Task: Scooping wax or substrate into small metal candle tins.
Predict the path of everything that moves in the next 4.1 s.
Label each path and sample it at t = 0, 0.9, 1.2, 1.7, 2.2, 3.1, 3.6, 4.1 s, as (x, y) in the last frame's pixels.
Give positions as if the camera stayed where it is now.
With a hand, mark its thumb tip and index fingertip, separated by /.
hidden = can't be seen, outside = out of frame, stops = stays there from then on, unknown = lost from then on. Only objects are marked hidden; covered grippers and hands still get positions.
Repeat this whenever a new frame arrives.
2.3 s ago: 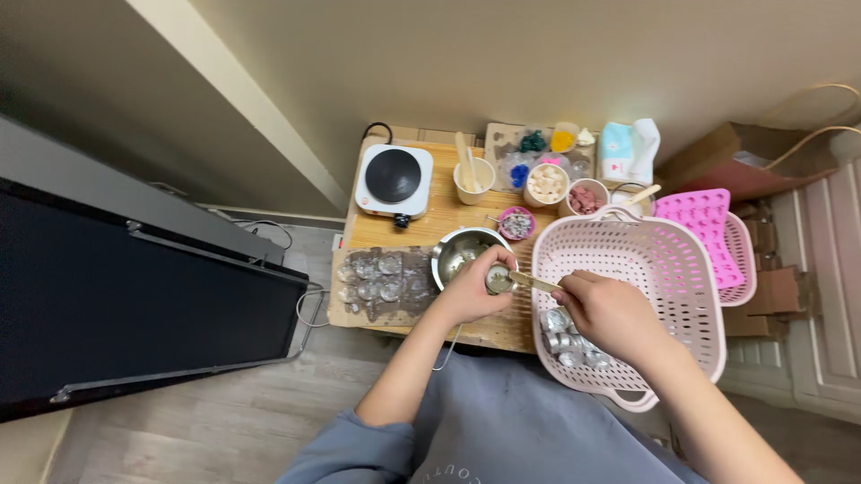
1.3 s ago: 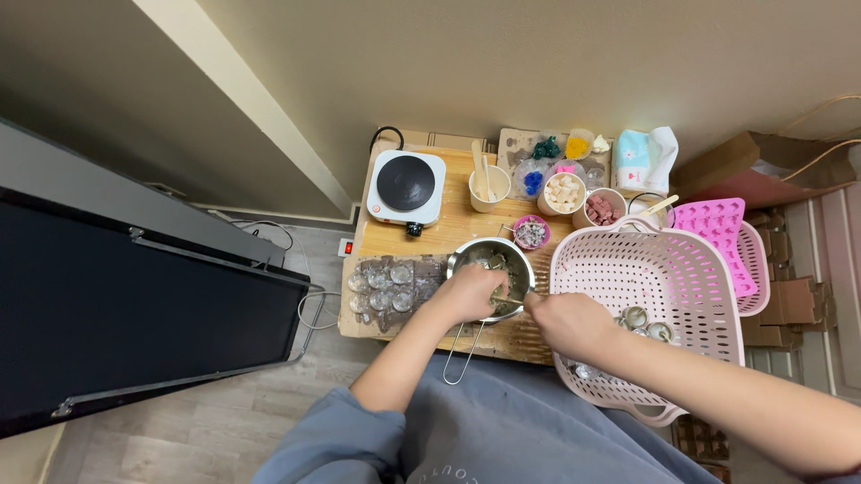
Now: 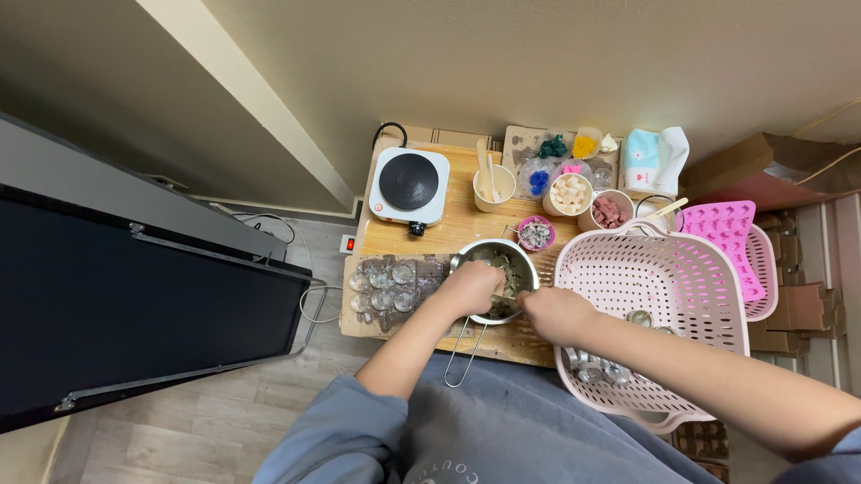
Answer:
flat wooden stick: (511, 300) (508, 297) (505, 297) (516, 286) (517, 285) (510, 288) (515, 281) (507, 295)
left hand: (482, 296)/(495, 291) (480, 298)/(494, 292) (478, 295)/(492, 294) (486, 290)/(492, 289) (485, 298)/(493, 276) (491, 285)/(496, 272) (492, 289)/(500, 274) (486, 295)/(497, 286)
right hand: (537, 314)/(523, 306) (514, 307)/(526, 310) (530, 313)/(518, 304) (535, 301)/(530, 292) (546, 287)/(546, 280) (516, 289)/(534, 304) (542, 289)/(544, 282) (535, 306)/(528, 296)

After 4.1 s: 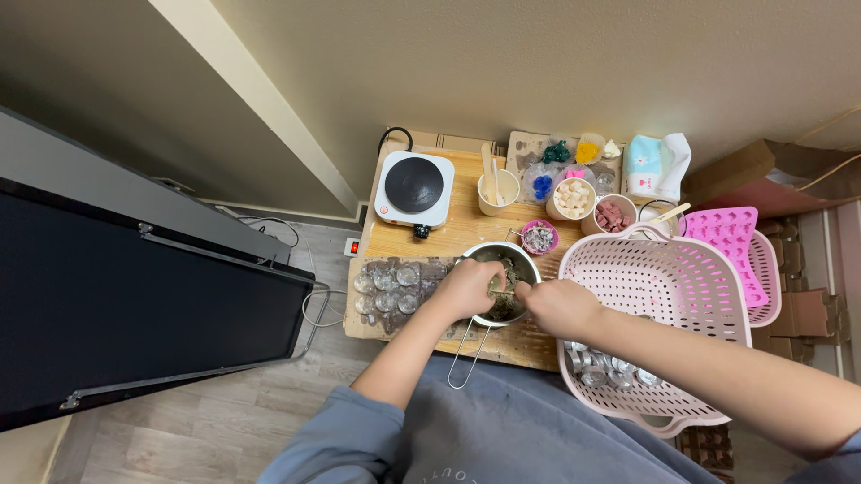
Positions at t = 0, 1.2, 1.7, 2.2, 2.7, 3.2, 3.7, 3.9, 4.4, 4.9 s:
flat wooden stick: (509, 294) (508, 292) (512, 286) (516, 281) (525, 282) (526, 278) (521, 281) (528, 278) (527, 281) (515, 291)
left hand: (488, 294)/(498, 285) (491, 297)/(504, 288) (487, 291)/(495, 288) (478, 275)/(485, 266) (507, 295)/(499, 270) (519, 299)/(509, 277) (505, 289)/(505, 271) (510, 288)/(511, 271) (505, 290)/(506, 270) (494, 299)/(495, 285)
right hand: (536, 305)/(529, 295) (532, 311)/(526, 297) (524, 301)/(525, 294) (533, 289)/(534, 282) (537, 289)/(546, 294) (558, 286)/(556, 276) (536, 297)/(542, 294) (556, 293)/(553, 284) (538, 292)/(556, 289) (531, 310)/(522, 303)

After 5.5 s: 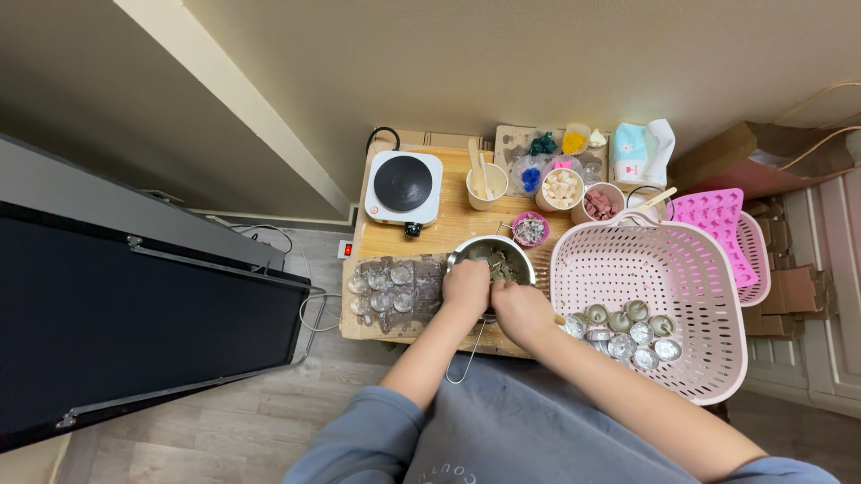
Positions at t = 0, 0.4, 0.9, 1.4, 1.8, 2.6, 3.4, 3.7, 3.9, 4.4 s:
flat wooden stick: (527, 300) (523, 296) (511, 277) (507, 281) (519, 267) (509, 279) (504, 293) (513, 309) (508, 311) (506, 314)
left hand: (476, 281)/(478, 281) (473, 273)/(474, 272) (470, 283)/(472, 270) (490, 292)/(477, 270) (501, 288)/(489, 270) (494, 281)/(491, 267) (479, 279)/(486, 267) (478, 280)/(488, 268) (481, 283)/(489, 272) (485, 289)/(491, 278)
right hand: (505, 300)/(507, 296) (505, 291)/(506, 287) (522, 283)/(519, 289) (521, 290)/(520, 287) (534, 280)/(537, 281) (519, 286)/(535, 287) (510, 298)/(523, 318) (508, 305)/(517, 323) (503, 309)/(518, 322) (501, 316)/(517, 323)

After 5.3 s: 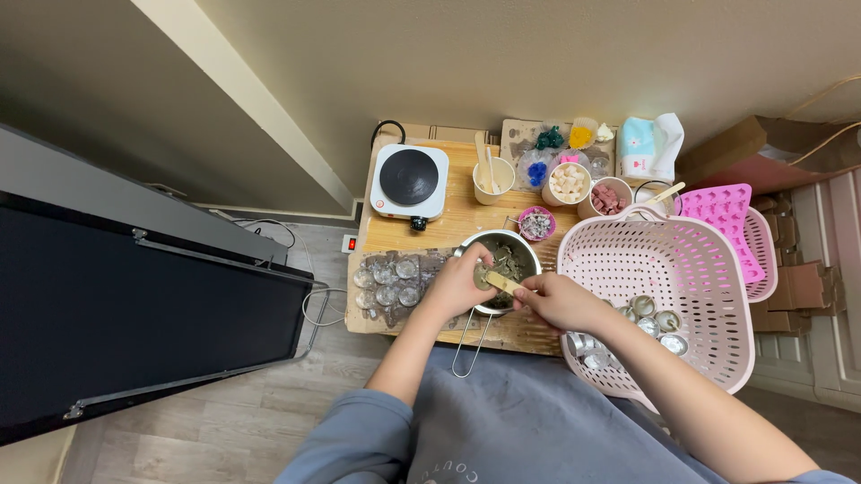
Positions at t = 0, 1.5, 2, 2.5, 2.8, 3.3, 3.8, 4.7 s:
flat wooden stick: (510, 286) (504, 282) (513, 270) (507, 275) (506, 281) (504, 263) (500, 266) (505, 272)
right hand: (517, 292)/(520, 311) (509, 286)/(521, 307) (538, 290)/(536, 284) (531, 298)/(533, 294) (531, 300)/(529, 294) (528, 280)/(530, 275) (525, 285)/(530, 281) (534, 291)/(532, 286)

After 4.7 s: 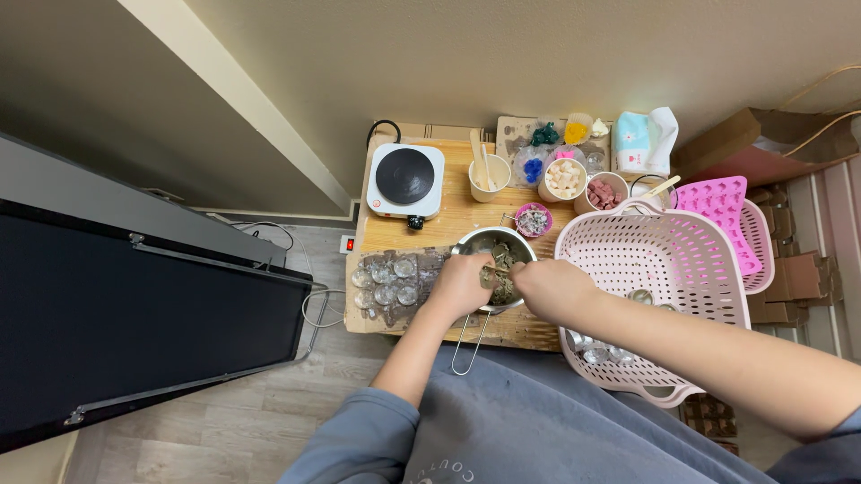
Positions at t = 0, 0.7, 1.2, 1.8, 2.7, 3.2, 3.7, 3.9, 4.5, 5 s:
left hand: (497, 280)/(492, 271) (496, 282)/(496, 279) (474, 290)/(489, 284) (487, 288)/(489, 256) (488, 280)/(490, 259) (476, 273)/(481, 261) (475, 256)/(476, 253) (472, 256)/(474, 248) (488, 276)/(491, 255) (479, 292)/(479, 276)
right hand: (533, 288)/(530, 284) (534, 282)/(533, 274) (531, 281)/(523, 270) (523, 278)/(526, 271) (527, 285)/(527, 278) (502, 279)/(516, 297) (514, 279)/(526, 297) (518, 285)/(533, 293) (518, 272)/(518, 268) (514, 285)/(515, 299)

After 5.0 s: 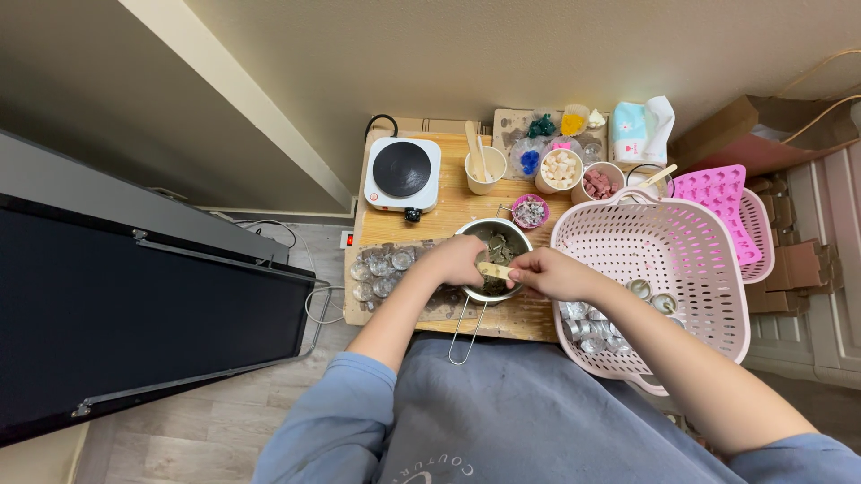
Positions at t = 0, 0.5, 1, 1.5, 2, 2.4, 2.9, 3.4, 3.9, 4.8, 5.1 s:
flat wooden stick: (502, 272) (514, 267) (508, 253) (499, 252) (503, 267) (505, 261) (507, 257) (506, 257) (511, 255) (518, 252) (500, 249)
left hand: (476, 283)/(477, 267) (480, 275)/(485, 258) (497, 267)/(487, 246) (496, 258)/(489, 249) (481, 276)/(488, 262) (488, 266)/(491, 252) (488, 270)/(489, 257) (466, 269)/(469, 247) (479, 279)/(472, 255) (475, 269)/(482, 251) (481, 275)/(487, 254)
right hand: (511, 275)/(512, 289) (521, 267)/(515, 279) (520, 265)/(530, 269) (524, 274)/(522, 269) (518, 271)/(517, 269) (516, 265)/(513, 262) (513, 260)/(511, 259) (519, 261)/(520, 256) (530, 263)/(531, 261) (541, 264)/(538, 253) (535, 262)/(518, 247)

